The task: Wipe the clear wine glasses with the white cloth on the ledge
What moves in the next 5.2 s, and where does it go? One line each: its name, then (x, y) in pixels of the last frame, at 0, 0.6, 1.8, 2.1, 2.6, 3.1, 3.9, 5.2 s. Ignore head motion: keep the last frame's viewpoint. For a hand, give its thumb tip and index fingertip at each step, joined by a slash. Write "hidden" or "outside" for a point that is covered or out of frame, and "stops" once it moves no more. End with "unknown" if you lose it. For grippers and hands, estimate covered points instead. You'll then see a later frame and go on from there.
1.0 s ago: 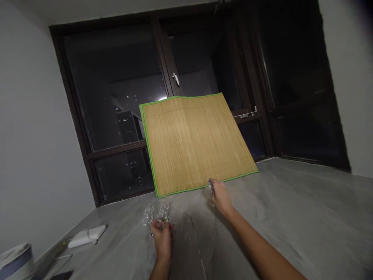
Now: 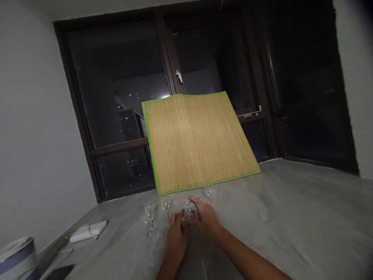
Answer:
white cloth: (192, 209) (194, 212) (194, 209) (192, 217) (193, 215) (195, 213) (217, 202) (198, 215)
clear wine glass: (188, 214) (186, 215) (178, 213) (182, 214) (190, 210) (190, 205) (212, 199) (213, 200)
left hand: (186, 223)/(186, 212) (183, 221)/(181, 209) (168, 211)/(177, 218) (178, 212)/(186, 213) (184, 215)/(195, 214) (185, 216)/(188, 213) unknown
right hand: (195, 212)/(188, 199) (193, 212)/(192, 200) (196, 209)/(192, 195) (189, 217)/(191, 200) (189, 222)/(193, 208) (192, 216)/(191, 211) (215, 205)/(216, 199) (204, 219)/(196, 212)

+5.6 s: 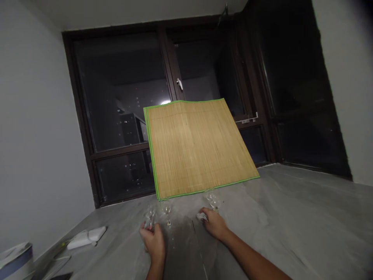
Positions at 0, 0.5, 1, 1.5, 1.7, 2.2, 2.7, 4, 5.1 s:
white cloth: (202, 216) (204, 215) (184, 229) (197, 214) (190, 223) (190, 226) (194, 221) (199, 221) (245, 202)
clear wine glass: (149, 221) (150, 220) (176, 224) (185, 224) (183, 224) (186, 226) (183, 221) (190, 214) (223, 216)
left hand: (155, 222)/(146, 221) (156, 223)/(147, 220) (175, 230)/(173, 215) (184, 232)/(182, 215) (181, 230)/(179, 216) (189, 236)/(185, 220) (186, 226)/(180, 215) (169, 218)/(170, 216) (172, 223)/(171, 221)
right hand: (206, 220)/(200, 214) (207, 219)/(202, 213) (191, 234)/(181, 225) (199, 219)/(191, 211) (190, 225)/(186, 217) (193, 226)/(190, 205) (195, 217)/(194, 202) (201, 233)/(199, 215) (240, 209)/(248, 191)

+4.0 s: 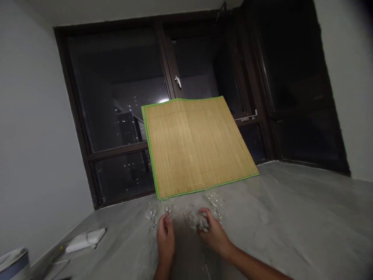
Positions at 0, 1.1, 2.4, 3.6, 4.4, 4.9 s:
white cloth: (200, 222) (247, 201) (186, 227) (186, 233) (188, 228) (192, 222)
clear wine glass: (191, 215) (225, 216) stops
clear wine glass: (167, 210) (170, 215) (177, 227) (179, 227) (185, 214) (187, 214)
left hand: (169, 220)/(171, 217) (173, 224)/(171, 221) (168, 231)/(173, 221) (170, 233)/(176, 227) (186, 231)/(189, 217) (189, 225)/(191, 220)
right hand: (203, 233)/(200, 215) (242, 209)/(250, 191) (187, 235)/(184, 210) (186, 231)/(184, 214) (187, 227)/(191, 211) (193, 223)/(194, 211)

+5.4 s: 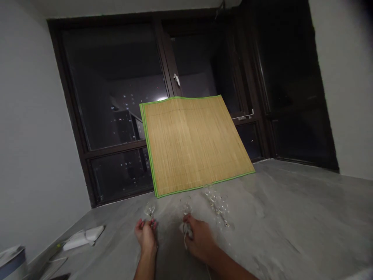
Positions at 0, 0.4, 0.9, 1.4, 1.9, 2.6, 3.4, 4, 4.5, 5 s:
white cloth: (186, 231) (186, 228) (192, 219) (183, 222) (194, 208) (190, 218) (195, 223) (194, 220) (198, 211) (229, 171)
clear wine glass: (187, 210) (188, 208) (194, 200) stops
clear wine glass: (150, 211) (150, 212) (156, 212) (177, 214) (185, 216) (183, 214) (185, 217) (183, 216) (156, 212) (165, 212)
left hand: (150, 221)/(143, 218) (155, 220)/(148, 217) (157, 216)/(155, 213) (175, 219)/(174, 208) (181, 227)/(183, 212) (179, 221)/(178, 209) (180, 216)/(182, 216) (172, 211)/(178, 214) (150, 214)/(158, 209) (168, 212)/(170, 212)
right hand: (190, 236)/(184, 221) (193, 234)/(188, 219) (197, 222)/(195, 208) (187, 227)/(181, 209) (197, 212)/(195, 198) (191, 217)/(188, 202) (192, 221)/(186, 204) (193, 215)/(189, 199) (196, 207)/(194, 194) (226, 172)/(239, 158)

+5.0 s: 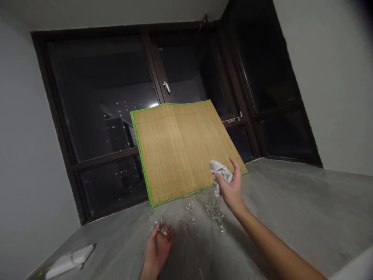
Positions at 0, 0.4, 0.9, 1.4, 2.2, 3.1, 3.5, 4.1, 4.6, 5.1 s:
white cloth: (220, 175) (234, 191) (230, 190) (231, 190) (230, 191) stops
clear wine glass: (189, 206) (189, 206) (189, 206) (189, 206) (189, 205) (154, 218) (153, 221) stops
clear wine glass: (159, 223) (161, 226) (189, 218) (199, 208) (192, 211) (154, 225) (151, 228) (144, 233) (142, 234) (143, 237)
left hand: (163, 223)/(164, 223) (167, 226)/(165, 222) (194, 220)/(189, 221) (204, 213)/(198, 217) (200, 220)/(196, 211) (162, 238)/(161, 225) (160, 240)/(160, 226) (154, 245)/(155, 232) (150, 250)/(151, 237) (147, 256)/(145, 245)
right hand: (217, 177)/(230, 162) (234, 192)/(239, 181) (232, 194)/(235, 181) (232, 192)/(237, 182) (231, 194)/(236, 182) (231, 195)/(234, 183) stops

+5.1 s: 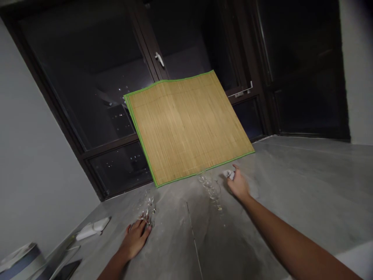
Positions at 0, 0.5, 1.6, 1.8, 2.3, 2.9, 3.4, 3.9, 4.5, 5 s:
clear wine glass: (207, 185) (207, 185) (207, 185) (207, 185) (207, 185) (207, 185) (206, 192) (163, 200) stops
clear wine glass: (214, 194) (214, 194) (183, 217) (153, 232) (139, 230) stops
left hand: (150, 228)/(149, 219) (144, 241)/(139, 234) (194, 271)/(196, 234) (165, 273)/(169, 244) (150, 263)/(150, 240) (215, 245)/(209, 219) (222, 230)/(215, 208) (176, 211)/(171, 205) (194, 221)/(188, 209) (217, 199)/(215, 191)

